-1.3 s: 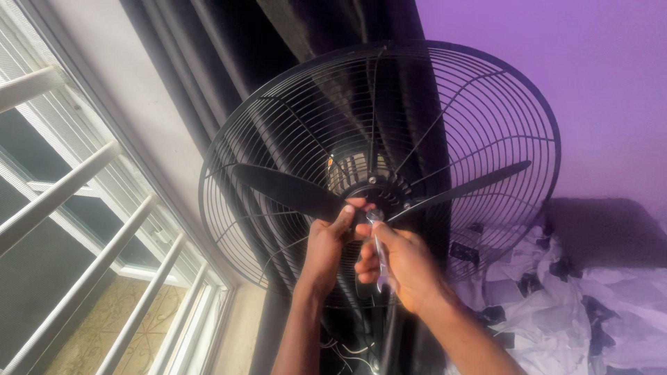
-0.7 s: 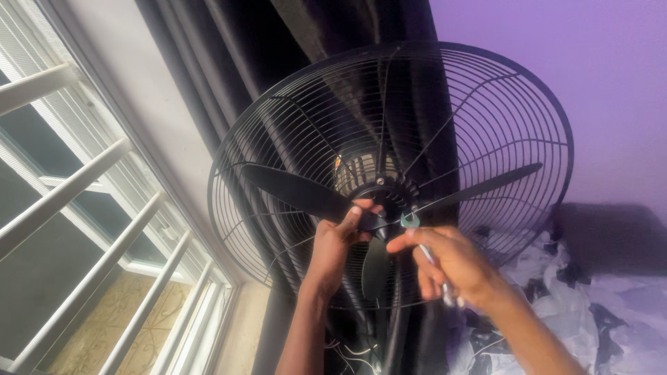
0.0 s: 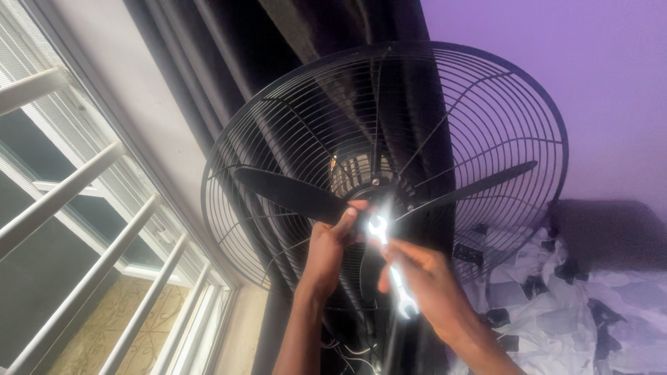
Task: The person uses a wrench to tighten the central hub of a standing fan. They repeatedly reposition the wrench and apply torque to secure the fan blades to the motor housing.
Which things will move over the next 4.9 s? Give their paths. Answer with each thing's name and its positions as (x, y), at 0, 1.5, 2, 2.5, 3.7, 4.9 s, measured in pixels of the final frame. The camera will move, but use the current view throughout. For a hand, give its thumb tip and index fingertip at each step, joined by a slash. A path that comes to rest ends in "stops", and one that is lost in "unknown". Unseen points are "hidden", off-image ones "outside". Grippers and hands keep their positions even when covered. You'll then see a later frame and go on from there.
silver open-ended wrench: (392, 267) (391, 256) (392, 257) (405, 257) (417, 229) (361, 251)
right hand: (387, 250)/(373, 247) (380, 241)/(382, 229) (380, 241)/(383, 232) (391, 242)/(394, 231) (408, 220)/(414, 219) (372, 228)/(351, 241)

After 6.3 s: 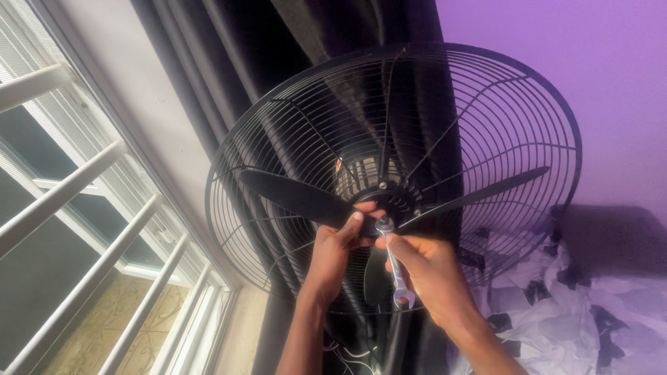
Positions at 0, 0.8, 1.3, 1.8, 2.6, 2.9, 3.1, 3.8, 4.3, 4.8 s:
silver open-ended wrench: (395, 264) (431, 215) (408, 249) (386, 268) (412, 255) (442, 216) (433, 247) (412, 253) (433, 226) (425, 259)
right hand: (392, 238)/(378, 246) (457, 205)/(445, 206) (422, 256)/(398, 260) (386, 252)/(369, 259) (406, 243)/(396, 254) (454, 213)/(439, 223) (433, 249)/(417, 251) (408, 245)/(393, 251) (447, 216)/(438, 217) (432, 256)/(411, 261)

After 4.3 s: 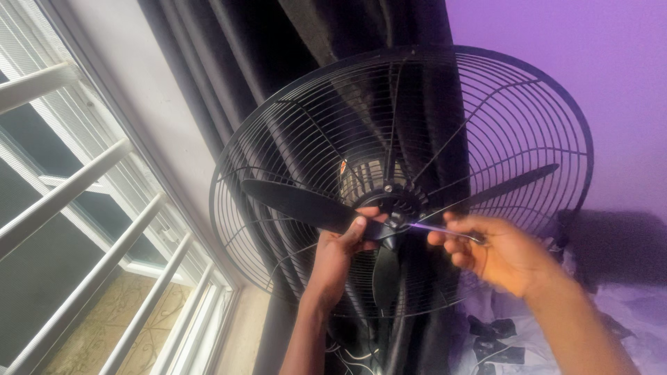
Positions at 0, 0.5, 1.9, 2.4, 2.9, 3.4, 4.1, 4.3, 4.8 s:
silver open-ended wrench: (438, 229) (430, 263) (427, 263) (420, 264) (404, 256) (417, 250) (430, 260) (409, 275) (403, 271)
right hand: (453, 219)/(443, 220) (438, 260)/(416, 264) (414, 238)/(397, 245) (417, 258)/(414, 240) (399, 251)/(402, 237) (405, 249)/(406, 231) (436, 255)/(422, 259) (407, 263)/(398, 268) (392, 249)/(387, 261)

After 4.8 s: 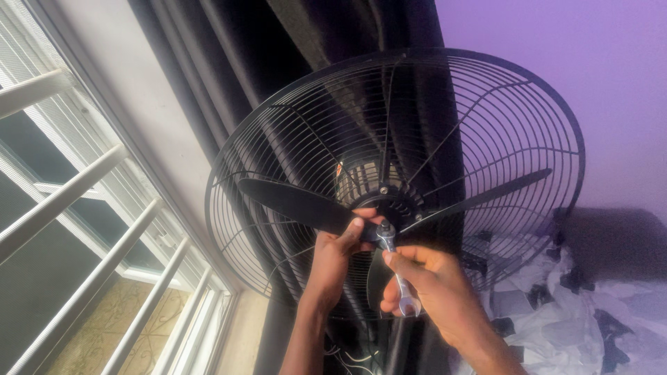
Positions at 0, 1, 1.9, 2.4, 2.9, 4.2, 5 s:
silver open-ended wrench: (398, 271) (380, 275) (380, 269) (378, 266) (407, 272) (422, 249) (437, 260)
right hand: (387, 250)/(383, 261) (373, 252)/(375, 260) (374, 245)/(373, 257) (376, 244)/(365, 257) (397, 249)/(400, 252) (408, 236)/(418, 238) (431, 267)/(430, 252)

